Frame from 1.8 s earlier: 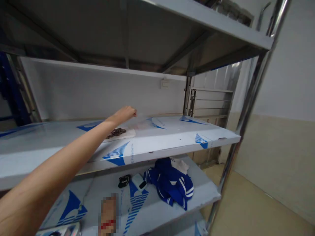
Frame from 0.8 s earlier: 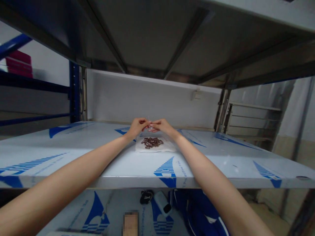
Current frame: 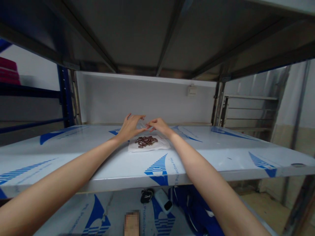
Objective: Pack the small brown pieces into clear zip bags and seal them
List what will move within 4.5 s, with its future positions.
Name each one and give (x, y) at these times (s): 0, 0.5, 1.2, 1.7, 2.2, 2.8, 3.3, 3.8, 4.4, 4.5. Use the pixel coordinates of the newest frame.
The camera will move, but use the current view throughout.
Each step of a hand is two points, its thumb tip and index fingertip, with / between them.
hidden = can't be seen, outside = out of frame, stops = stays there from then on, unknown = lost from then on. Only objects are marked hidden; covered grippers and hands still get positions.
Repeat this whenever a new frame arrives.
small clear zip bag: (142, 127) (141, 130) (141, 132) (141, 131) (140, 132) (139, 132) (139, 132) (141, 133) (136, 132) (136, 132)
left hand: (147, 129)/(145, 117) (143, 131)/(143, 124) (146, 136)/(145, 129) (146, 135)/(145, 127) (145, 135)/(144, 128) (144, 133)/(143, 126) (143, 134)/(142, 128) (146, 136)/(145, 130) (142, 131)/(140, 125) (141, 131)/(140, 126)
right hand: (147, 122)/(145, 126) (152, 137)/(150, 136) (146, 131)/(147, 130) (150, 125)/(151, 127) (149, 132)/(148, 131) (149, 131)/(149, 130) (147, 139)/(147, 138) (143, 128)/(144, 127) (145, 136)/(144, 134) (145, 137)/(144, 136)

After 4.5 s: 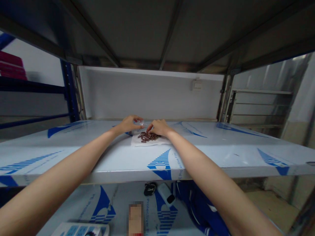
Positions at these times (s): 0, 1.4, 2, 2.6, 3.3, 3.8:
small clear zip bag: (139, 127) (138, 126) (141, 126) (138, 123) (141, 120) (141, 122)
left hand: (144, 126)/(143, 121) (143, 126)/(142, 121) (146, 128)/(146, 122) (145, 122)/(142, 114) (147, 116)/(145, 110) (142, 110)/(140, 112)
right hand: (148, 132)/(147, 131) (145, 133)/(146, 133) (144, 120)/(145, 121) (144, 122)/(142, 123) (145, 116)/(142, 117) (146, 113)/(145, 114)

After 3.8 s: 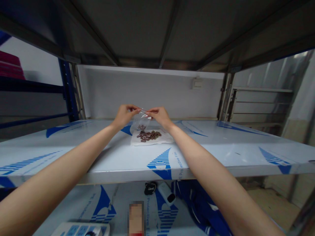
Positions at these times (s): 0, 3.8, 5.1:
small clear zip bag: (141, 121) (119, 133) (119, 133)
small clear zip bag: hidden (170, 124) (157, 114)
right hand: (146, 112)/(145, 113) (170, 118)/(171, 121) (164, 116)/(163, 114)

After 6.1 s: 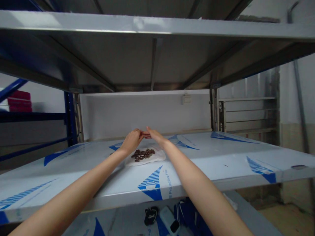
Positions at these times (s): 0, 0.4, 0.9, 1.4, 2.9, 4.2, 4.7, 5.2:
small clear zip bag: (144, 140) (142, 143) (143, 142) (141, 143) (139, 146) (136, 144) stops
left hand: (144, 134)/(144, 136) (144, 135)/(142, 140) (140, 137)/(139, 145) (144, 148)/(144, 136) (144, 148)/(143, 143) (142, 144)/(141, 141) (139, 146)/(138, 140) (139, 148)/(139, 142)
right hand: (145, 127)/(140, 135) (141, 134)/(140, 137) (146, 139)/(145, 143) (145, 140)/(143, 144) (142, 139)/(142, 139) (152, 129)/(145, 136) (144, 150)/(144, 150) (144, 150)/(144, 151)

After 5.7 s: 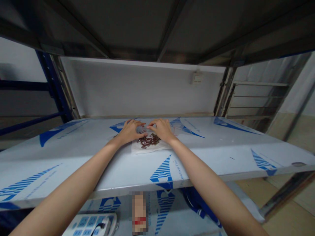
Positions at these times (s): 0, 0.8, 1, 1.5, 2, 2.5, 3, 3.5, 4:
small clear zip bag: (142, 129) (137, 127) (138, 127) (140, 128) (136, 127) (138, 126) (136, 125) (137, 126) (138, 127)
left hand: (147, 133)/(145, 125) (142, 130)/(140, 125) (142, 131)/(140, 126) (144, 132)/(143, 126) (141, 128)/(138, 124) (143, 128)/(141, 124) (141, 125)/(139, 120) (142, 128)/(139, 122) (143, 130)/(141, 123)
right hand: (147, 124)/(148, 127) (148, 135)/(147, 135) (148, 136)/(148, 136) (147, 123)/(147, 125) (146, 134)/(146, 134) (148, 121)/(148, 121) (147, 133)/(146, 134) (146, 131)/(147, 132) (155, 126)/(154, 125)

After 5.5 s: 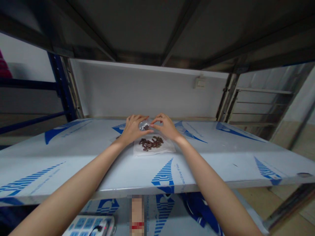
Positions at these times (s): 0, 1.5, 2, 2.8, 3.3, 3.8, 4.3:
small clear zip bag: (145, 126) (150, 130) (134, 120) hidden hidden hidden hidden
small clear zip bag: hidden hidden hidden (154, 125) (147, 134) (152, 131) (149, 128)
left hand: (151, 128)/(149, 117) (151, 121)/(149, 125) (133, 111)/(133, 113) (152, 127)/(151, 132) (150, 125)/(146, 131) (149, 129)/(146, 133) (154, 134)/(151, 118)
right hand: (150, 125)/(150, 124) (152, 122)/(152, 123) (168, 126)/(167, 120) (157, 121)/(158, 122) (147, 128)/(146, 130) (155, 125)/(154, 126) (153, 125)/(152, 126)

